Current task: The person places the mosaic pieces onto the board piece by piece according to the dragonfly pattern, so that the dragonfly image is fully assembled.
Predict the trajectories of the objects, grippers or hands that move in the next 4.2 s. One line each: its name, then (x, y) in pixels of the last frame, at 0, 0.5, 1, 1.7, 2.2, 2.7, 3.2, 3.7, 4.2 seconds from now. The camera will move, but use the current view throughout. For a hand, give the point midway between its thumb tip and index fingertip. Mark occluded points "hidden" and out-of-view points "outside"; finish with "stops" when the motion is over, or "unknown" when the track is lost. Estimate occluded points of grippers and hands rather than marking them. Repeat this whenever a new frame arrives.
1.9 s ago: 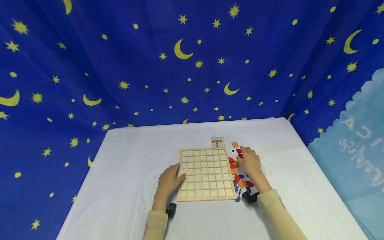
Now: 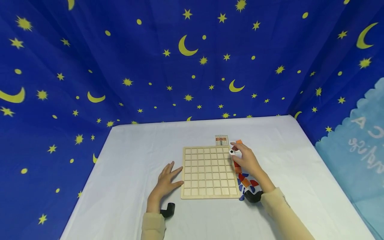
white eye tile: (232, 151) (214, 152) (203, 153) (200, 156) stops
right hand: (230, 149) (212, 150) (200, 152) (198, 154) (197, 154) (198, 154) (211, 147) (229, 146) (235, 148)

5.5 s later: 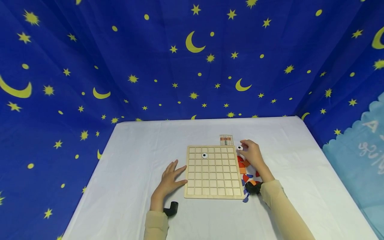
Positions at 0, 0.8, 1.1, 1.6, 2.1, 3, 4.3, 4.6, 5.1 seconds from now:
white eye tile: (239, 148) (220, 148) (214, 151) (212, 154) stops
right hand: (238, 146) (219, 147) (213, 150) (210, 153) (209, 154) (209, 153) (239, 148) (246, 149) (249, 152)

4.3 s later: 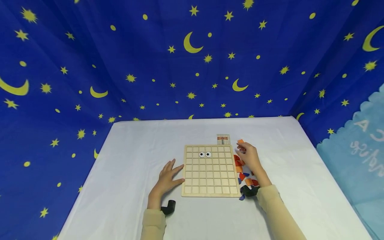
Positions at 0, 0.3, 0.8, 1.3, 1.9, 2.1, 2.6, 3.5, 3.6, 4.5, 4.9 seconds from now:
red quarter-circle tile: (247, 153) (247, 153) (247, 153) (245, 154) (245, 155) (245, 156) (244, 157) (235, 155) (230, 155) (206, 160) (203, 160)
right hand: (236, 147) (243, 148) (245, 151) (243, 153) (242, 155) (242, 156) (243, 158) (233, 156) (229, 156) (204, 160) (201, 161)

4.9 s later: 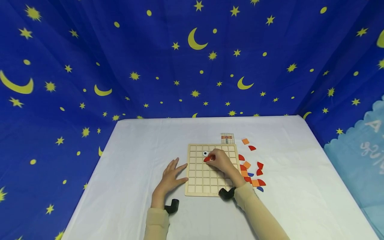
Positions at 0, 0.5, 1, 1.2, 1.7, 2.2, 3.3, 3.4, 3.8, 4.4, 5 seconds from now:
red quarter-circle tile: (241, 157) (241, 157) (241, 157) (241, 157) hidden hidden (241, 159) (241, 159) (242, 157) (233, 157) (219, 160)
right hand: (205, 160) (204, 160) (205, 160) (207, 160) (223, 155) (234, 154) (238, 157) (238, 157) (239, 155) (228, 155) (215, 159)

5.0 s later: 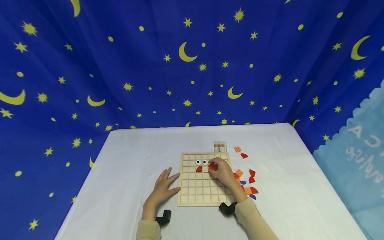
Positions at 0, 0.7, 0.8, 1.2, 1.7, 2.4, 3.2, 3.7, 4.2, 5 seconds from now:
red quarter-circle tile: (244, 156) (244, 156) (244, 156) (244, 156) (244, 156) (243, 156) (241, 159) (240, 160) (240, 159) (221, 161)
right hand: (207, 166) (203, 171) (203, 171) (203, 170) (206, 166) (240, 156) (239, 158) (238, 159) (238, 159) (217, 160)

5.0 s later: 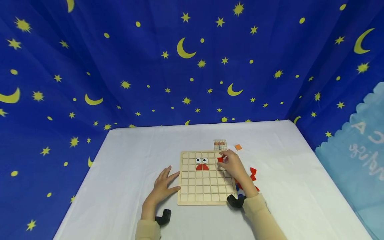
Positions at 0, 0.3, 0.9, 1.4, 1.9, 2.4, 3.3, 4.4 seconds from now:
red quarter-circle tile: (221, 159) (210, 166) (207, 173) stops
right hand: (217, 159) (206, 166) (203, 173) (203, 174) (206, 173) (207, 170) (223, 165) (252, 168)

